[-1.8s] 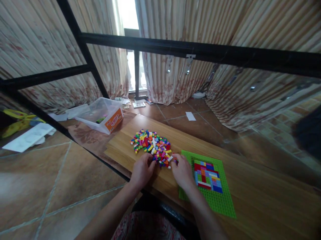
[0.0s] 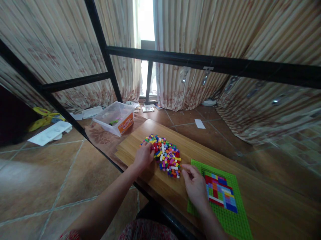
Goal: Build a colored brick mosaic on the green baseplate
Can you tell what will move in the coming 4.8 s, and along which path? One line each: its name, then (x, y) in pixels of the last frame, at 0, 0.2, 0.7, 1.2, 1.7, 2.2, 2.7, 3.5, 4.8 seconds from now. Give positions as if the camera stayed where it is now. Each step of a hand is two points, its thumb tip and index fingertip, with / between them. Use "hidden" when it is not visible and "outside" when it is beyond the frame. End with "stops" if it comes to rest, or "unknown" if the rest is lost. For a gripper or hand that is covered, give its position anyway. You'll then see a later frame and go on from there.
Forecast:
orange brick: hidden hidden hidden hidden (191, 185) (204, 200) (211, 212) (213, 174) (182, 174)
left hand: (153, 150)/(154, 151) (152, 152)/(155, 152) (153, 155)/(155, 154) (155, 153)/(155, 154) (183, 188)/(183, 189) (178, 183)/(175, 184) (156, 158)/(156, 157) stops
right hand: (184, 170)/(181, 167) (184, 172)/(181, 169) (184, 176)/(181, 173) (186, 175)/(181, 172) (181, 183)/(178, 177) (199, 199)/(193, 187) (206, 213)/(200, 205) (211, 176)/(208, 169) (183, 177)/(178, 171)

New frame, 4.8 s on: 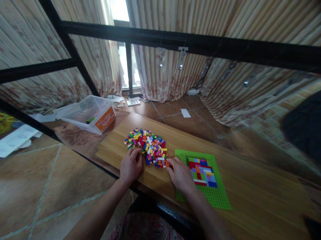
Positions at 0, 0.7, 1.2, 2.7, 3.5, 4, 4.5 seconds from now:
green brick: hidden hidden hidden hidden (170, 158) (178, 168) (182, 182)
left hand: (142, 154)/(143, 151) (142, 155)/(143, 151) (142, 155)/(143, 152) (141, 155)/(143, 151) (162, 162)/(162, 158) (178, 170)/(176, 171) (182, 182)/(181, 187)
right hand: (169, 167)/(165, 162) (162, 154)/(161, 153) (164, 148)/(164, 146) (162, 147)/(160, 142) (172, 158)/(172, 154) (183, 169)/(179, 166) (186, 182)/(181, 181)

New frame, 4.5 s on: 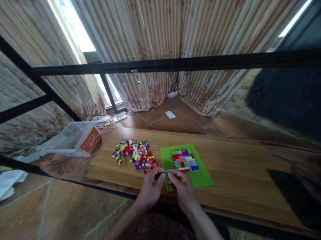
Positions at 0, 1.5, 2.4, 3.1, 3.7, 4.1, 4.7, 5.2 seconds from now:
green baseplate with brick mosaic: (186, 165) (186, 165) (180, 172) (180, 169) (181, 173) stops
green brick: (167, 174) (174, 155) (174, 155) (172, 173) (180, 156) (178, 155) (177, 155) hidden
left hand: (166, 174)/(167, 179) (169, 181)/(171, 182) (165, 175)/(168, 174) (172, 175)/(170, 176) (167, 173)/(168, 175) (167, 174)/(169, 176) (168, 174)/(170, 177) (153, 171)/(154, 172)
right hand: (168, 173)/(166, 174) (175, 154)/(173, 156) (176, 155)/(174, 153) (173, 174)/(170, 175) (180, 155)/(180, 156) (178, 155)/(178, 156) (177, 155)/(176, 157) (177, 172)/(182, 157)

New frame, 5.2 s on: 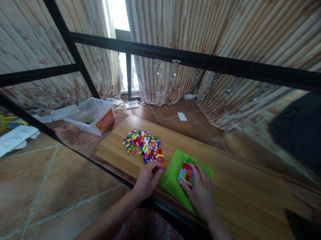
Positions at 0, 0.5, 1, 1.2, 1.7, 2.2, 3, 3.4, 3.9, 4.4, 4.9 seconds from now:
handful of green bricks: hidden hidden hidden hidden hidden (140, 177) (137, 174) (139, 173) (137, 174) (139, 175) (142, 169)
left hand: (161, 170)/(163, 171) (138, 153)/(139, 153) (137, 154)/(140, 152) (137, 154)/(140, 152) (137, 153)/(138, 151) (144, 169)/(146, 167) (140, 163)/(144, 165) (142, 162)/(147, 164) (141, 165)/(144, 167) (143, 167)/(145, 167) (142, 159)/(147, 162)
right hand: (183, 178)/(192, 164) (180, 171)/(181, 162) (158, 138)/(156, 137) (158, 140)/(154, 139) (156, 143)/(154, 144) (158, 162)/(154, 162) (150, 158)/(149, 156) (149, 158)/(149, 158) (155, 163)/(150, 165) (152, 164)/(150, 164) (149, 156)/(146, 157)

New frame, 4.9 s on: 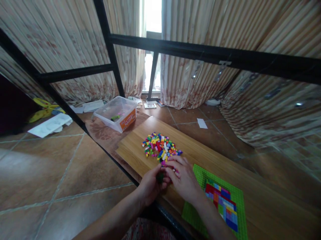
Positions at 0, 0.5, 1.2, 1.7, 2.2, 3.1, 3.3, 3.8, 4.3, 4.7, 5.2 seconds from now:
handful of green bricks: (160, 177) (158, 177) hidden hidden hidden hidden hidden hidden hidden (197, 206) (204, 217)
small teal brick: hidden hidden (175, 169) (176, 166) (178, 171) (216, 181) (213, 179) (212, 180) (217, 184) hidden hidden
left hand: (161, 165)/(166, 171) (164, 169)/(166, 169) (176, 165)/(171, 169) (179, 168)/(177, 170) (178, 174)/(179, 179) (186, 181)/(181, 186) (193, 191)/(186, 196) (194, 194)/(189, 198) (192, 190)/(191, 196) (192, 182)/(207, 197) (198, 190)/(218, 208)
right hand: (170, 164)/(166, 165) (177, 153)/(175, 153) (175, 170)/(173, 166) (176, 167)/(174, 166) (179, 168)/(176, 170) (217, 180)/(214, 180) (214, 179)/(212, 178) (212, 180)/(209, 179) (223, 182)/(219, 176) (224, 219)/(216, 210) (210, 219)/(204, 213)

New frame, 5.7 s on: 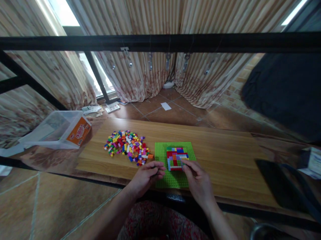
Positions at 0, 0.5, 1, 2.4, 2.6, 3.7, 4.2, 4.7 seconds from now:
handful of green bricks: (157, 171) (150, 166) (151, 165) (152, 167) (151, 168) (150, 169) stops
small green brick: hidden hidden hidden hidden hidden (164, 160) (159, 164) (158, 163)
left hand: (161, 169)/(163, 165) (154, 157)/(157, 160) (154, 160)/(158, 159) stops
right hand: (185, 166)/(180, 162) (183, 160)/(182, 159) (181, 154)/(178, 153) (174, 149)/(167, 143) (174, 149)/(170, 142) (165, 162)/(162, 162) (160, 166)/(158, 166) (158, 165)/(157, 164)

